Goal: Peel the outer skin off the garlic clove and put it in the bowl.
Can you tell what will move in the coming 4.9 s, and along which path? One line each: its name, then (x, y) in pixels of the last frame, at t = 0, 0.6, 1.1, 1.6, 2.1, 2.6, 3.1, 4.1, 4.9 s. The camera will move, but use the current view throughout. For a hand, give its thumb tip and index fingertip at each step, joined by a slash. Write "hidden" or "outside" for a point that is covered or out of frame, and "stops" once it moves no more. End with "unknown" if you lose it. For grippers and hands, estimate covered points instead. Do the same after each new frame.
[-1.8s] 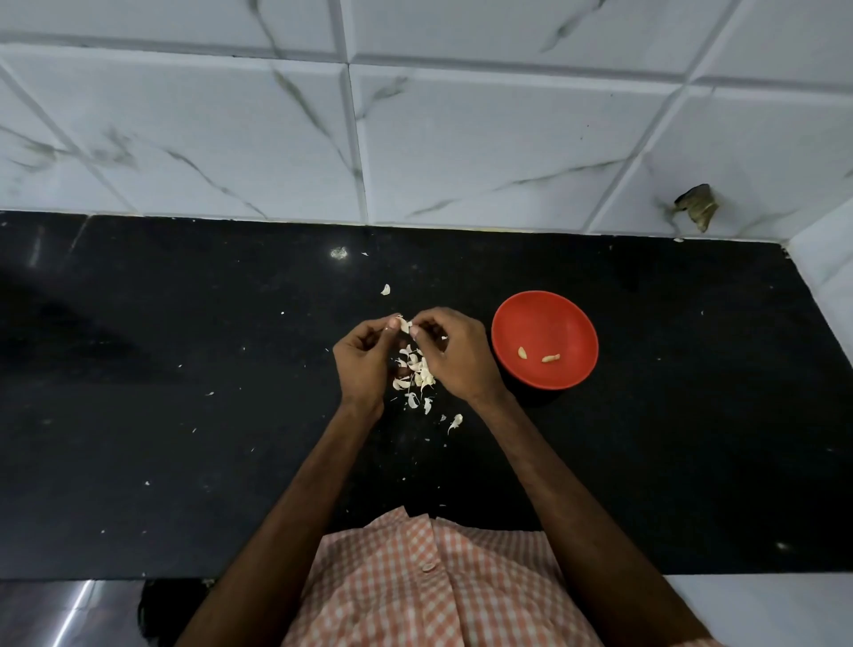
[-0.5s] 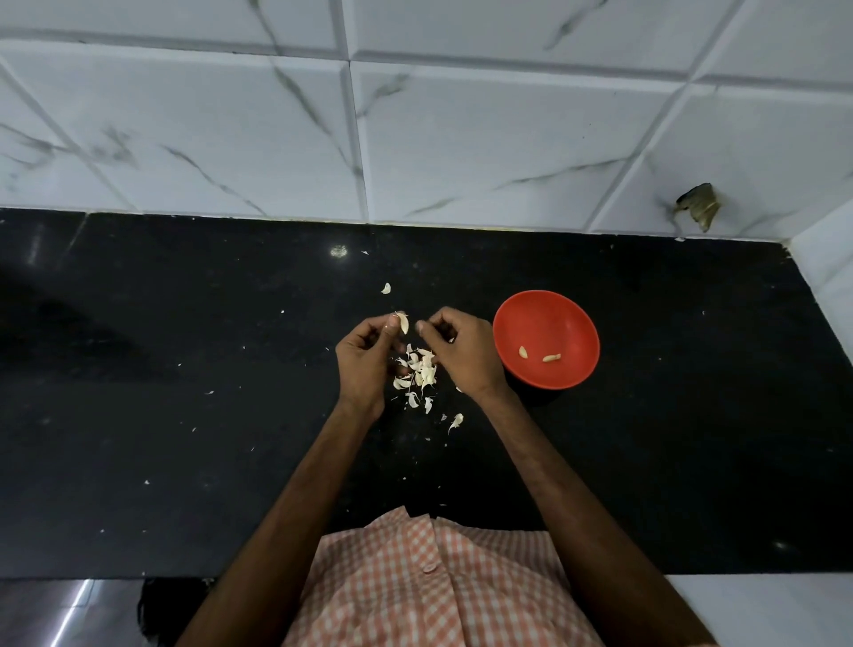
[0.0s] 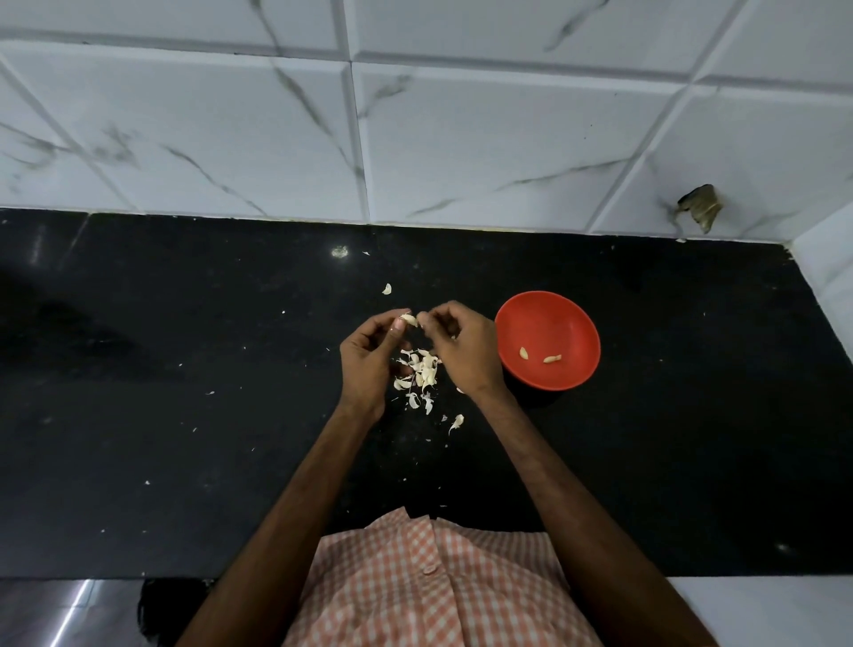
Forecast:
garlic clove: (409, 320) (419, 319) (418, 320) (420, 320) (419, 319) (419, 326) (419, 327) (422, 333) (415, 325)
left hand: (402, 325)/(407, 317) (409, 329)/(412, 324) (416, 331)/(414, 334) (417, 333)/(415, 338) (412, 329)/(414, 326) (410, 329)/(411, 328) (414, 327)/(413, 332) (421, 330)/(416, 338) (409, 326)/(410, 334)
right hand: (423, 315)/(425, 322) (424, 322)/(425, 321) (427, 327)/(424, 326) (427, 328)/(426, 328) (428, 325)/(425, 326) (423, 331)/(420, 326) stops

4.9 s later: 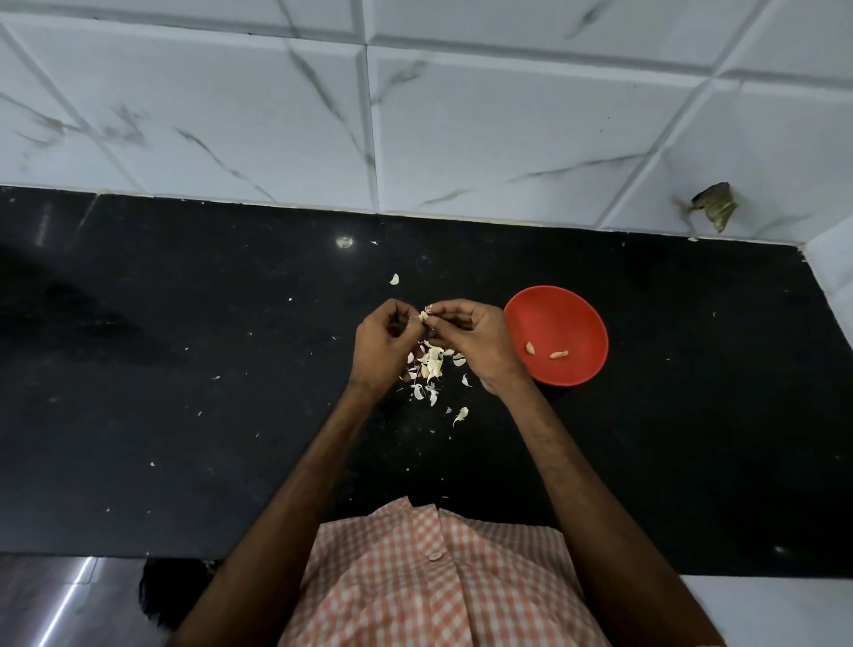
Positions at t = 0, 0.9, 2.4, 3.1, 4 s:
left hand: (417, 316)/(418, 325) (426, 336)/(420, 334) (424, 320)/(421, 324) (420, 318)/(426, 311) (400, 310)/(410, 320)

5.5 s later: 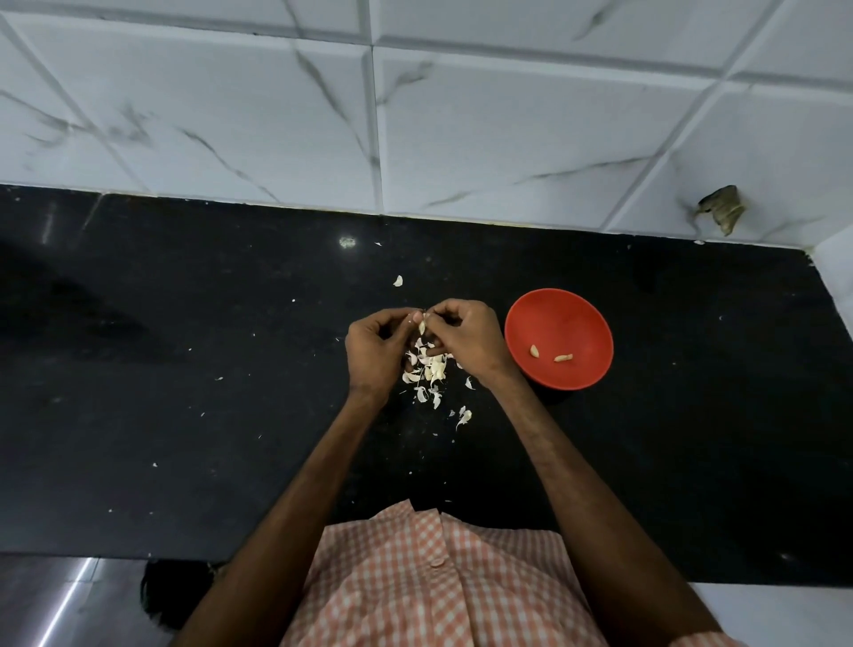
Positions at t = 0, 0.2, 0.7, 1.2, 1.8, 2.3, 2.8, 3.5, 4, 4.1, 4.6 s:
garlic clove: (422, 327) (416, 324) (419, 323) (419, 324) (425, 325) (422, 319) (431, 321) (418, 312) (415, 308) (417, 309) (418, 319)
left hand: (415, 316)/(417, 315) (413, 311)/(413, 315) (414, 310)/(411, 316) (413, 310)/(409, 319) (420, 310)/(412, 317) (418, 320)/(418, 316) (429, 334)/(425, 317) (419, 317)/(421, 309) (405, 316)/(410, 310) stops
right hand: (424, 317)/(423, 321) (418, 319)/(419, 320) (422, 322)/(418, 318) (422, 325)/(418, 321) (424, 327)/(422, 321) (424, 322)/(422, 323) (435, 326)/(433, 324) (448, 313)/(440, 309) (452, 353)/(429, 335) (444, 340)/(431, 327) (426, 322)/(427, 319)

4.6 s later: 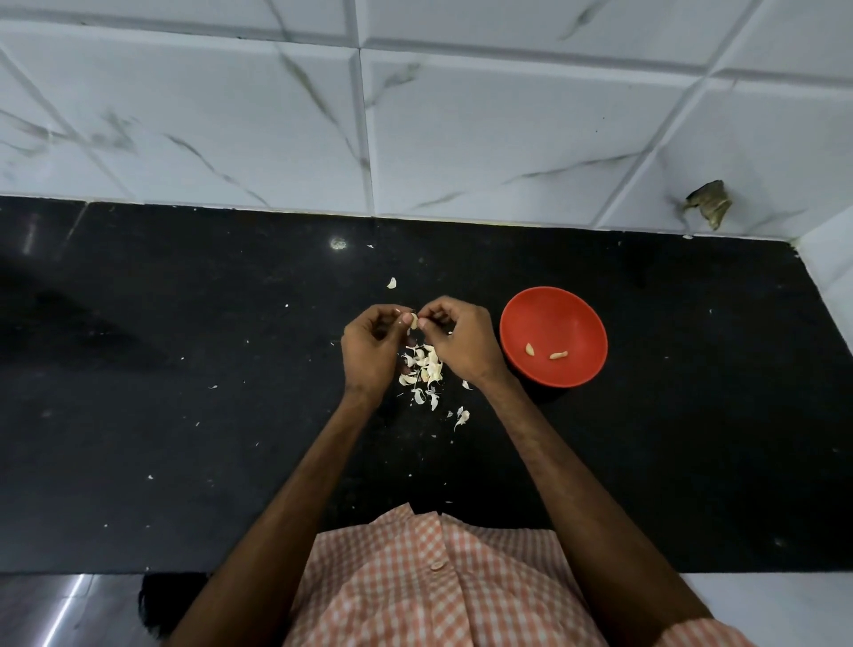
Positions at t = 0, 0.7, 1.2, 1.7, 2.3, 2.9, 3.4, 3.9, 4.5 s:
garlic clove: (413, 321) (412, 314) (421, 315) (416, 322) (419, 333) (416, 323) (421, 324) (431, 320) (426, 310)
left hand: (406, 317)/(407, 316) (412, 323)/(411, 313) (420, 324)/(418, 318) (413, 329)/(407, 330) (421, 342)/(418, 333) (405, 327)/(407, 322) (412, 329)/(420, 331) (427, 325)/(438, 327) (418, 319)/(425, 319)
right hand: (421, 324)/(422, 321) (433, 308)/(427, 313) (429, 317)/(426, 318) (421, 330)/(420, 328) (420, 343)/(441, 311) (447, 324)/(444, 316) (429, 323)/(431, 320) (442, 313)/(439, 313) (434, 307)/(431, 307)

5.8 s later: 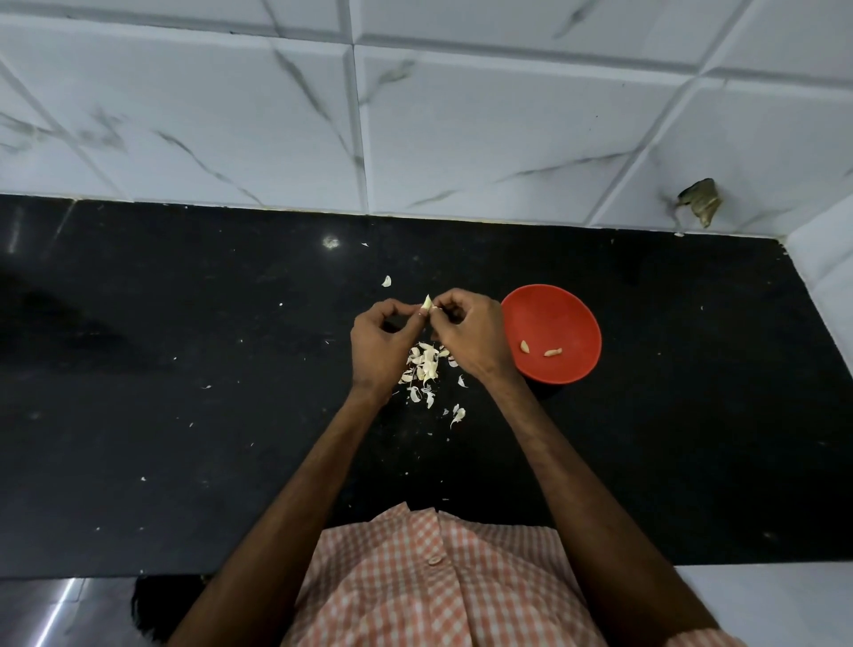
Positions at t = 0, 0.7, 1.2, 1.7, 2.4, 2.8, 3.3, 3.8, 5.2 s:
garlic clove: (426, 304) (426, 300) (423, 300) (420, 305) (411, 311) (403, 312) (399, 314) (420, 313) (552, 334)
left hand: (422, 314)/(424, 314) (423, 310)/(428, 317) (421, 313)/(425, 318) (424, 314)/(427, 296) (409, 317)/(414, 304) (402, 317)/(405, 303) (396, 320)/(394, 310) (420, 318)/(419, 311) (422, 380)/(419, 350)
right hand: (431, 310)/(430, 312) (435, 309)/(431, 312) (431, 311)/(429, 309) (430, 309)/(425, 311) (427, 312)/(425, 314) (438, 316)/(434, 309) (441, 332)/(455, 327) (444, 334)/(460, 354) (467, 346)/(456, 330)

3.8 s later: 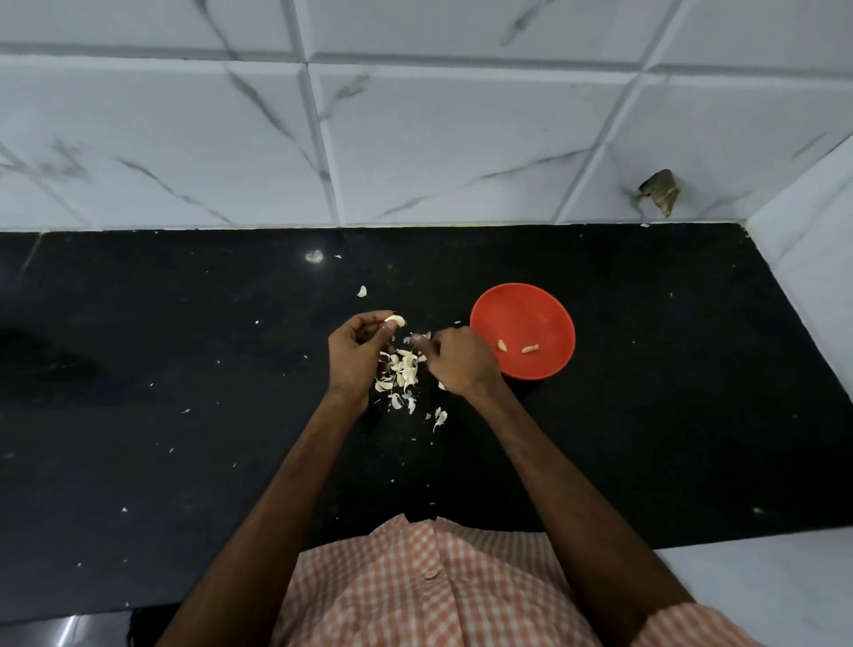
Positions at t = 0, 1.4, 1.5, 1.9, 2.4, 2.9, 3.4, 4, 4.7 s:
garlic clove: (396, 320) (529, 331) stops
garlic clove: hidden hidden hidden hidden (381, 368) (396, 356) (386, 354) (392, 351) (397, 354)
left hand: (394, 325)/(392, 317) (403, 386)/(399, 357) (400, 396)/(399, 367) (384, 383)/(393, 370) (390, 372)/(384, 369) (391, 362)/(400, 351) (390, 358)/(375, 337) (391, 357)/(387, 356) (392, 360)/(393, 357)
right hand: (420, 339)/(438, 357) (444, 349)/(432, 334) (419, 384)/(403, 360) (429, 379)/(422, 355) (418, 379)/(418, 374) (409, 352)/(403, 351) (397, 359)/(390, 352) (406, 350)/(396, 347) (404, 353)/(400, 355)

